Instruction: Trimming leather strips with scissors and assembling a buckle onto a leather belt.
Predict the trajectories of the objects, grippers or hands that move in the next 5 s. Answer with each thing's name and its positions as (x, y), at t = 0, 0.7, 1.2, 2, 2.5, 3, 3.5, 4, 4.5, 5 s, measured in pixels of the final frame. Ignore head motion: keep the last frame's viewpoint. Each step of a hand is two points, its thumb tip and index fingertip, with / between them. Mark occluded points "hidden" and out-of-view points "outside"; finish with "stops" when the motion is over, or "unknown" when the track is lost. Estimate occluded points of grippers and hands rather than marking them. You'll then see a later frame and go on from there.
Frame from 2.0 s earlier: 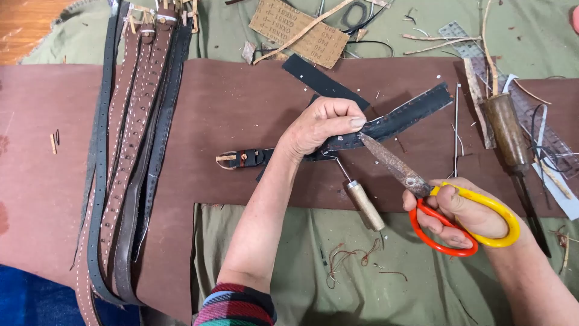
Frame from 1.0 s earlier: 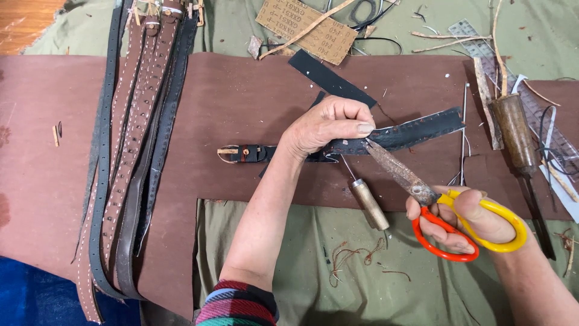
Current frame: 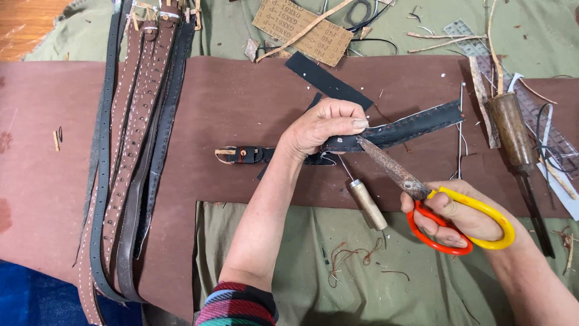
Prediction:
scissors with red and yellow handles: (421, 191) (456, 163) (455, 112) (455, 104) (458, 102) (392, 138) (392, 142) (391, 142) (393, 143) (405, 138)
black leather belt with buckle: (344, 143) (350, 132) (381, 148) (391, 130) (394, 123) (343, 109) (353, 110) stops
left hand: (363, 124)/(357, 136) (365, 106)/(373, 113) (401, 128)/(406, 119) (408, 130)/(403, 124) (392, 126)/(391, 129) (338, 81)/(336, 73) (347, 83)/(348, 73) stops
right hand: (438, 195)/(403, 213) (504, 160)/(433, 182) (438, 119)/(432, 117) (415, 113)/(429, 106) (419, 111)/(431, 108) (409, 136)/(377, 146) (418, 134)/(369, 155) (418, 133)/(372, 159) (416, 129)/(391, 175) (441, 127)/(386, 159)

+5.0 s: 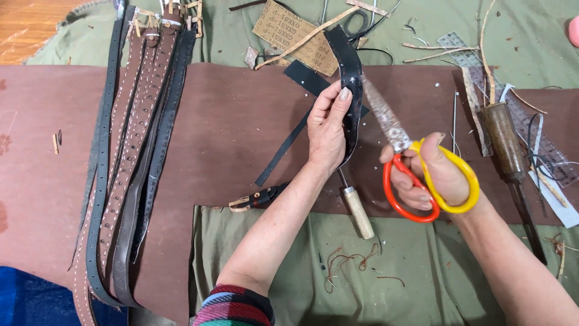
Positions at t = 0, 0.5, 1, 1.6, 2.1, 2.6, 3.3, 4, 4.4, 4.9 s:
scissors with red and yellow handles: (402, 143) (390, 150) (392, 148) (394, 146) (392, 146) (392, 146) (443, 113) (463, 115) (441, 111) (419, 137)
black leather belt with buckle: (353, 118) (351, 120) (354, 119) (355, 119) (355, 120) (356, 121) (385, 145) (399, 143) (372, 134) (357, 126)
left hand: (346, 94)/(347, 81) (344, 89)/(344, 78) (348, 90)/(348, 80) (347, 91)/(348, 80) (348, 92)/(350, 81) (347, 95)/(350, 84) (393, 124)/(397, 112) (413, 154)/(411, 128) (376, 117)/(383, 110) (360, 106)/(367, 100)
right hand: (436, 134)/(383, 163) (426, 143)/(370, 159) (421, 140)/(372, 160) (423, 136)/(374, 163) (423, 132)/(380, 176) (410, 140)/(376, 160) (463, 108)/(420, 117) (433, 120)/(430, 118) (476, 105)/(416, 115) (416, 152)/(395, 140)

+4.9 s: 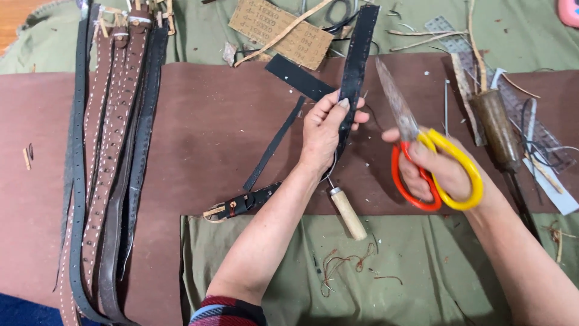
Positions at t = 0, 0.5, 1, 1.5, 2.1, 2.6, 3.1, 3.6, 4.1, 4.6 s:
scissors with red and yellow handles: (411, 132) (406, 157) (407, 158) (405, 163) (405, 163) (402, 163) (402, 163) (402, 164) (403, 167) (401, 169)
black leather belt with buckle: (346, 122) (352, 120) (348, 121) (348, 117) (350, 116) (348, 117) (348, 117) (352, 113) (354, 115) (356, 116)
left hand: (348, 101)/(355, 94) (353, 103)/(363, 94) (348, 100)/(362, 97) (348, 96)/(362, 101) (350, 95)/(354, 116) (350, 96)/(355, 115) (350, 95)/(357, 112) (353, 95)/(357, 113) (354, 100)/(357, 117) (357, 103)/(342, 125)
right hand: (409, 149)/(386, 136) (445, 156)/(387, 175) (443, 159)/(389, 177) (428, 172)/(387, 178) (427, 171)/(388, 177) (430, 165)/(385, 177) (431, 165)/(385, 176) (422, 167)/(386, 178) (414, 167)/(388, 181) (409, 170)/(388, 183)

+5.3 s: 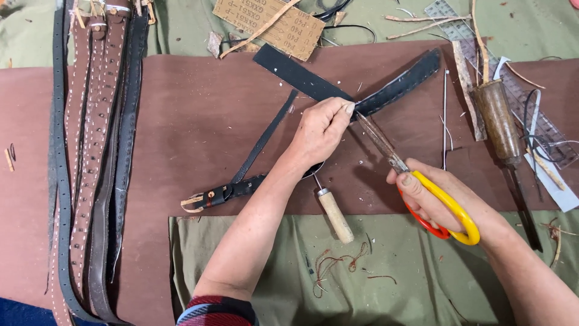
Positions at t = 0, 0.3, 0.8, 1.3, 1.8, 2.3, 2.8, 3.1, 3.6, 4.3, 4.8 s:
left hand: (349, 107)/(348, 122) (348, 110)/(342, 125) (346, 101)/(356, 118) (342, 98)/(355, 109) (344, 99)/(359, 106) (343, 97)/(360, 92) (346, 100)/(359, 87) (345, 100)/(358, 88) (343, 96)/(355, 85) (346, 99)/(356, 87) (344, 101)/(351, 85)
right hand: (399, 175)/(392, 186) (391, 177)/(398, 194) (396, 175)/(398, 187) (423, 169)/(386, 181) (426, 164)/(383, 183) (431, 165)/(375, 175) (431, 163)/(375, 175) (430, 163)/(375, 176) (441, 158)/(374, 176) (438, 157)/(376, 175) (433, 155)/(377, 177)

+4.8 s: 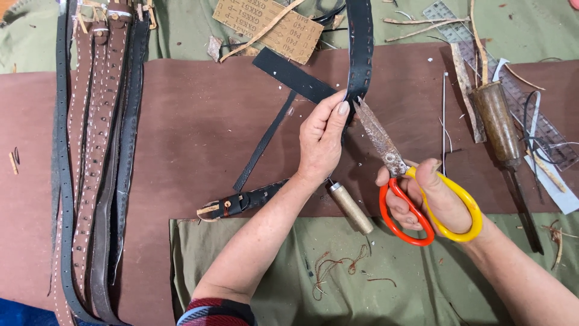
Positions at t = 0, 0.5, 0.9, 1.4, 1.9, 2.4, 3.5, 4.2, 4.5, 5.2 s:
left hand: (342, 104)/(349, 88) (345, 106)/(353, 90) (345, 106)/(359, 97) (346, 106)/(358, 99) (343, 103)/(358, 110) (342, 103)/(355, 102) (344, 103)/(356, 107) (347, 104)/(361, 106) (348, 103)/(358, 119) (351, 103)/(344, 128)
right hand: (432, 158)/(376, 179) (427, 153)/(374, 184) (432, 157)/(387, 186) (427, 158)/(388, 189) (430, 158)/(396, 191) (432, 160)/(383, 189) (422, 160)/(390, 188) (387, 171)/(390, 208) (410, 171)/(396, 186) (404, 194)/(409, 196)

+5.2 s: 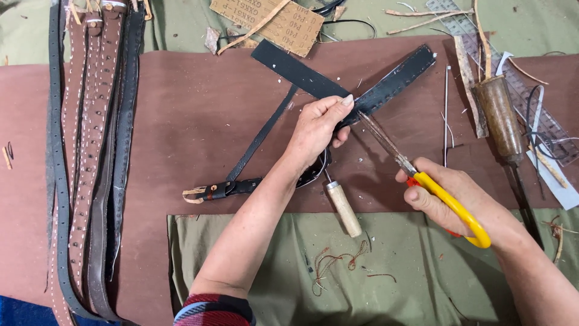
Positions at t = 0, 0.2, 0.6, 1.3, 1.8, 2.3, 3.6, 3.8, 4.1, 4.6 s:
scissors with red and yellow handles: (409, 168) (409, 169) (406, 170) (402, 169) (400, 171) (400, 166) (398, 165) (398, 165) (397, 166) (392, 165)
left hand: (353, 97)/(345, 123) (354, 99)/(347, 124) (354, 105)/(339, 129) (351, 99)/(340, 124) (353, 103)/(333, 129) (351, 98)/(349, 124) (344, 93)/(356, 104) (343, 93)/(356, 103) (345, 94)/(358, 104) (345, 97)/(360, 105)
right hand: (405, 190)/(410, 192) (402, 191)/(411, 191) (397, 187)/(409, 194) (397, 179)/(392, 189) (387, 176)/(410, 204) (394, 175)/(395, 189) (414, 160)/(385, 181) (418, 159)/(384, 180) (413, 161)/(385, 182) (402, 158)/(385, 192)

